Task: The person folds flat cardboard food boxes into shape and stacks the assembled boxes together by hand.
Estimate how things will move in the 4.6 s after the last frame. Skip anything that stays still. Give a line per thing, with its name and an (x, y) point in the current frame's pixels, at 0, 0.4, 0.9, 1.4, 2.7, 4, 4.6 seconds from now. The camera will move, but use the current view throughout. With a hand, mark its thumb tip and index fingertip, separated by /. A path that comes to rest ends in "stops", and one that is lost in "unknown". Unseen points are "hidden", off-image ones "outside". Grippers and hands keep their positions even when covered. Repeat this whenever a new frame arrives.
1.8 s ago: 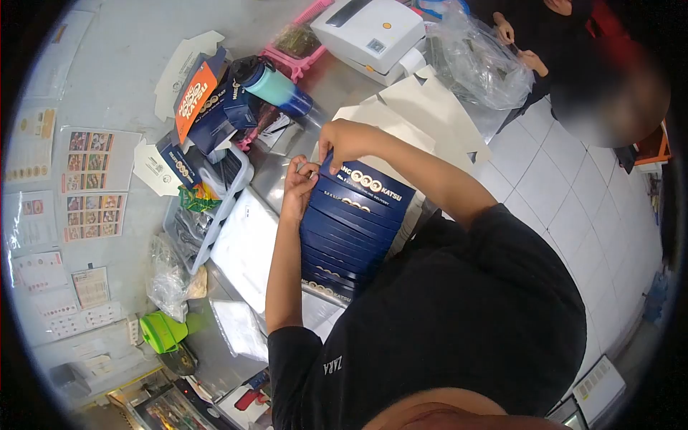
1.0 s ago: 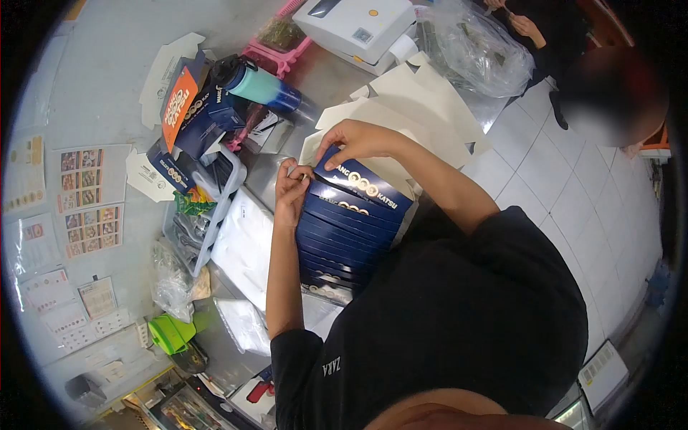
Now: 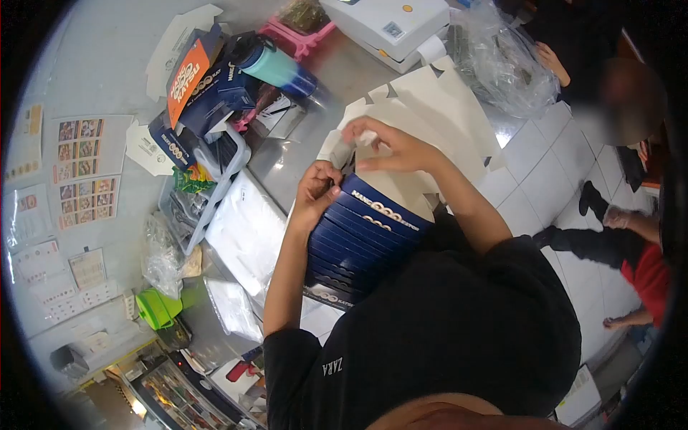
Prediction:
stack of nested navy food boxes: (355, 247) (366, 250) (373, 250) (348, 252) (299, 282) (306, 317) (303, 327)
navy cardboard food box: (385, 211) (398, 230) (398, 227) (371, 207) (362, 194) hidden hidden
left hand: (343, 191)/(333, 173) (360, 212)/(350, 202) (360, 207)/(351, 198) (355, 197)/(350, 174) outside outside outside
right hand: (362, 169)/(350, 145) (379, 173)/(365, 174) (363, 188)/(348, 173) (382, 218)/(377, 214) (378, 200)/(367, 180) (359, 227)/(352, 220) (352, 233)/(347, 229)

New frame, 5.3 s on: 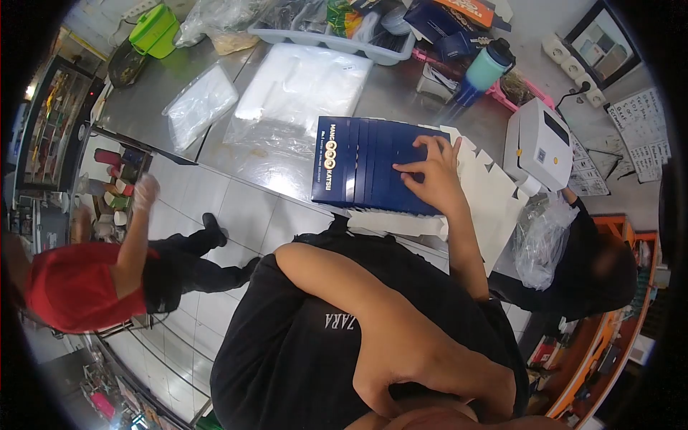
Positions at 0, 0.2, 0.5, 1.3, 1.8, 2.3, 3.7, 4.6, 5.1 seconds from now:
navy cardboard food box: (454, 15) (454, 15) (454, 15) (454, 15) (454, 15) (454, 15) outside (314, 101) (330, 123)
left hand: (384, 427)/(487, 425) (382, 427)/(487, 429) (376, 426)/(482, 429) (363, 417)/(483, 419) (363, 414)/(486, 412) (361, 415)/(482, 415) (392, 168)/(390, 156) (306, 137)/(318, 111) (323, 160)/(325, 128)
right hand: (404, 179)/(401, 168) (395, 174)/(401, 168) (392, 171)/(392, 163) (375, 168)/(374, 160) (358, 169)/(369, 164) (355, 169)/(354, 162) (475, 11)/outside (410, 92)/(397, 77) (424, 5)/outside

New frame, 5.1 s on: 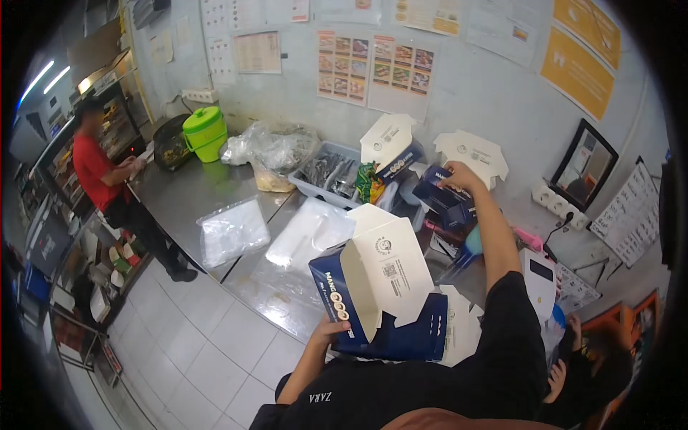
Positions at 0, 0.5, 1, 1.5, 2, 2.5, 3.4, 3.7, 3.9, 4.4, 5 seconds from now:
navy cardboard food box: (353, 290) (371, 297) (387, 310) (402, 327) (447, 349) (483, 345) (481, 331) (478, 329) (480, 322) (476, 332) (495, 327)
navy cardboard food box: (443, 193) (444, 148) (425, 285) (465, 305) (436, 332) (445, 329) (461, 337) (449, 339) (445, 341) (435, 353) (432, 351)
left hand: (348, 324)/(349, 295) (371, 337)/(365, 298) (393, 350)/(386, 310) (408, 370)/(407, 339) (411, 363)/(382, 295) (419, 373)/(402, 309) (429, 337)/(417, 276) (413, 336)/(409, 289) (407, 336)/(405, 297) (400, 350)/(399, 312) (396, 384)/(394, 339)
right hand: (438, 186)/(443, 174) (462, 139)/(460, 124) (430, 332)/(454, 297) (457, 340)/(485, 309) (436, 347)/(441, 322) (451, 357)/(448, 343) (454, 317)/(460, 307) (443, 319)/(447, 309) (441, 323)/(443, 313) (427, 342)/(428, 335) (467, 346)/(470, 326)

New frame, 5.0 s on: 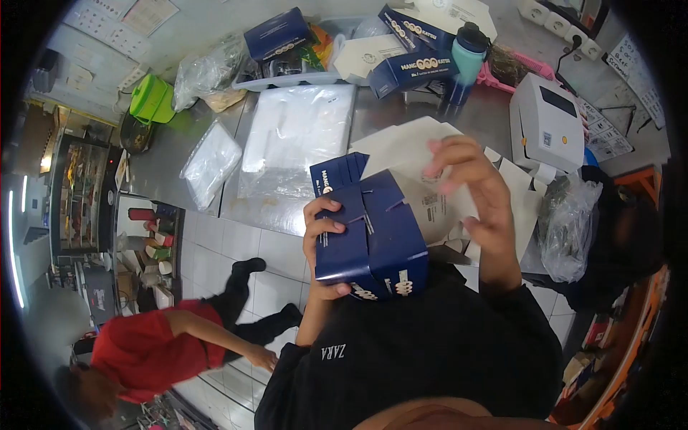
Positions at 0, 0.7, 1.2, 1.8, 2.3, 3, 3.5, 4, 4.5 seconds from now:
navy cardboard food box: (342, 245) (343, 235) (349, 232) (348, 245) (348, 233) (347, 239) (345, 236) (350, 241) (345, 231)
navy cardboard food box: (393, 236) (395, 225) (392, 232) (399, 247) (402, 218) (396, 233) (395, 234) (403, 234) (386, 228)
left hand: (351, 291)/(340, 226) (350, 269)/(343, 210) (349, 256)/(348, 202) (339, 247)/(340, 202) (350, 257)/(343, 204) (353, 264)/(344, 215) (346, 263)/(339, 212) (352, 267)/(342, 219) (343, 263)/(345, 213)
right hand: (444, 225)/(431, 194) (414, 226)/(399, 205) (393, 243)/(386, 237) (390, 232)/(382, 227) (392, 224)/(403, 189) (389, 252)/(391, 238) (385, 250)/(381, 231) (394, 249)/(398, 237) (379, 257)/(387, 215)

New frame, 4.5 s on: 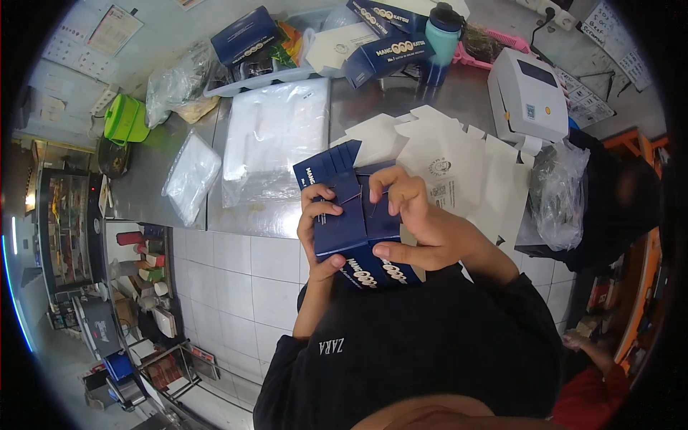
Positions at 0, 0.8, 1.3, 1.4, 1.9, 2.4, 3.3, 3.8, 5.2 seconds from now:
navy cardboard food box: (341, 228) (345, 237) (280, 252) (276, 249) (290, 222) (304, 206) (303, 197) (304, 191) (325, 225)
navy cardboard food box: (385, 220) (392, 231) (295, 230) (283, 224) (306, 198) (323, 183) (327, 178) (323, 174) (346, 207)
navy cardboard food box: (387, 17) (387, 17) (387, 17) (387, 17) outside (312, 141) (355, 150) (348, 151) (385, 185)
left hand: (344, 262)/(338, 210) (346, 277)/(346, 218) (229, 242)/(236, 195) (218, 239)/(225, 194) (244, 194)/(261, 178) (258, 174)/(277, 167) (326, 227)/(283, 192) (330, 227)/(305, 197) (281, 193)/(272, 153)
right hand: (381, 251)/(386, 206) (386, 193)/(373, 158) (389, 165)/(353, 147) (370, 23)/(353, 18) outside (369, 175)/(330, 168) (375, 220)/(354, 203) (366, 219)/(347, 206) (404, 211)/(395, 168)

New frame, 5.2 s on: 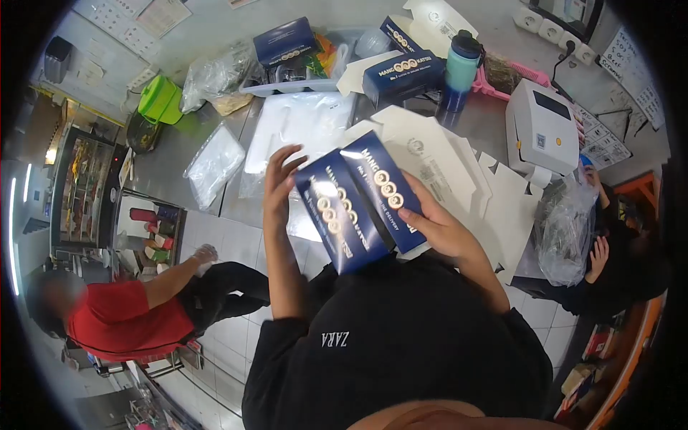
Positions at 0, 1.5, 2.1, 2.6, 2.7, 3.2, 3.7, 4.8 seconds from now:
navy cardboard food box: (328, 218) (312, 250) (312, 254) (320, 253) (322, 250) (320, 251) (323, 251) (312, 253)
navy cardboard food box: (349, 204) (335, 243) (337, 253) (342, 249) (342, 247) (341, 245) (345, 244) (330, 247)
navy cardboard food box: (387, 188) (351, 234) (358, 238) (360, 232) (361, 235) (359, 235) (360, 239) (339, 240)
navy cardboard food box: (404, 77) (404, 77) (404, 77) (404, 77) (404, 77) (404, 77) (404, 77) (316, 98)
left hand: (293, 180)/(292, 147) (312, 193)/(318, 186) (326, 213)/(324, 195) (324, 198)/(325, 185) (323, 189)/(326, 183) (326, 200)/(335, 171) (331, 195)/(342, 165) (308, 201)/(319, 186)
right hand: (401, 213)/(398, 174) (337, 211)/(329, 196) (381, 174)/(360, 168) (359, 188)/(344, 164) (349, 206)/(351, 161) (346, 174)/(342, 148) (337, 181)/(346, 143) (305, 136)/(310, 60)

